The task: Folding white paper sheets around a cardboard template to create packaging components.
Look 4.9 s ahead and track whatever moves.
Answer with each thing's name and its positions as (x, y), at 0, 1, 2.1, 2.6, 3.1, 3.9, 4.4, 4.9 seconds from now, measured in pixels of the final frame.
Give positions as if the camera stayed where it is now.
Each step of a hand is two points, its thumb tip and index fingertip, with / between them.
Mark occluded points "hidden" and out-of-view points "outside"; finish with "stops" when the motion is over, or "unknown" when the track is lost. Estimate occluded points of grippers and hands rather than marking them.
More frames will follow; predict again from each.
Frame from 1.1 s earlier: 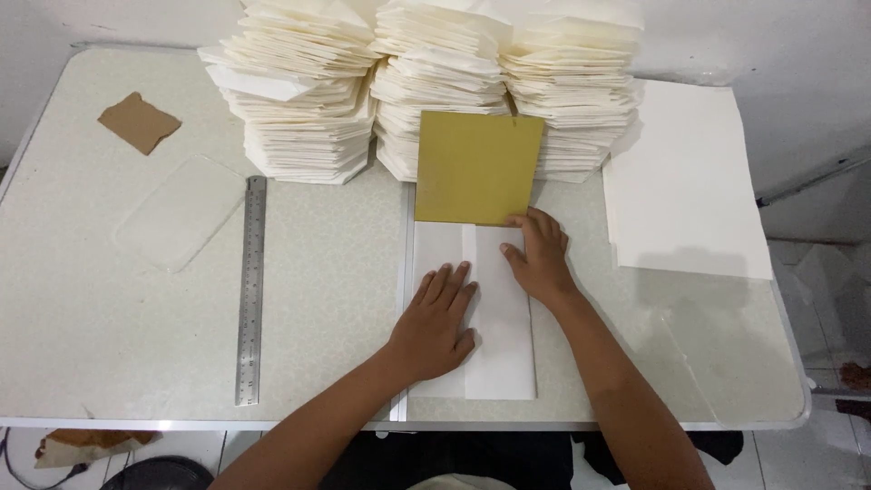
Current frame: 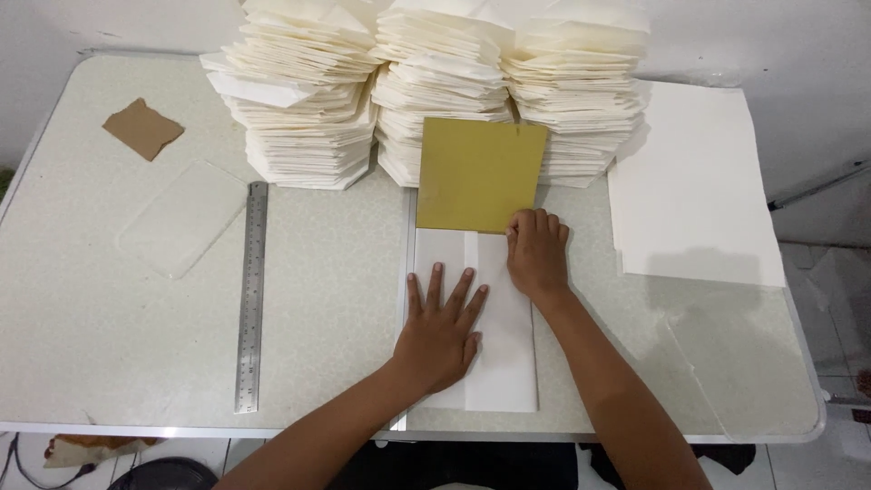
mustard-yellow hinged cardboard template: (480, 176) (476, 259) (475, 261) (475, 262) (475, 263) (475, 262) (475, 265) (480, 178)
left hand: (476, 334)/(486, 290) (479, 331)/(470, 287) (500, 379)/(480, 281) (499, 381)/(478, 279) (500, 378)/(478, 280) (453, 477)/(482, 378) (443, 360)/(477, 334) (479, 324)/(474, 240)
right hand: (514, 229)/(514, 229) (500, 357)/(520, 280) (491, 324)/(506, 265) (489, 322)/(507, 263) (490, 322)/(507, 262) (494, 324)/(508, 261) (488, 326)/(507, 260) (485, 341)/(494, 272)

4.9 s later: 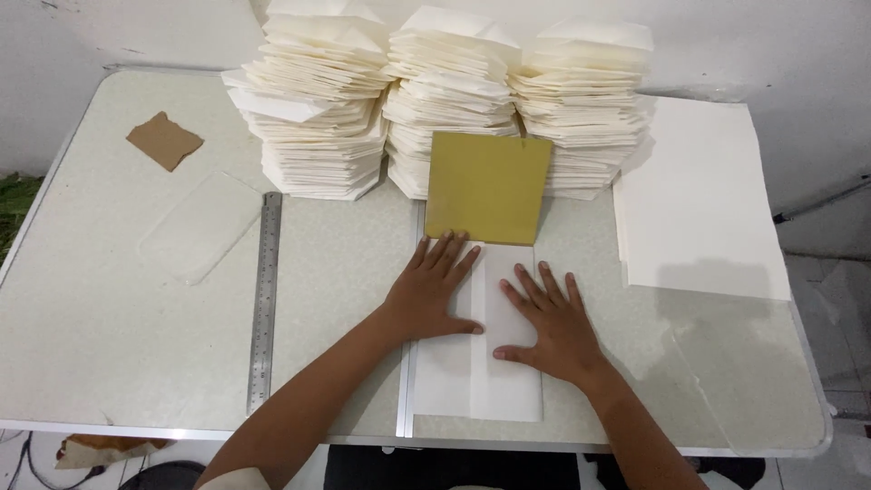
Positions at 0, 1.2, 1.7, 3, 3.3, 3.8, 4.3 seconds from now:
mustard-yellow hinged cardboard template: (487, 189) (483, 188) (483, 188) (480, 274) stops
folded white paper sheet: (478, 328) (484, 328) (482, 327) (483, 354) stops
left hand: (485, 332)/(481, 249) (478, 357)/(480, 298) (478, 362)/(482, 297) (425, 314)/(414, 315) (479, 280)/(485, 249) stops
right hand: (491, 349)/(500, 281) (487, 329)/(491, 281) (521, 362)/(510, 326) (545, 277)/(522, 258) (545, 279)/(523, 258) (456, 455)/(442, 437) (476, 462)/(483, 428)

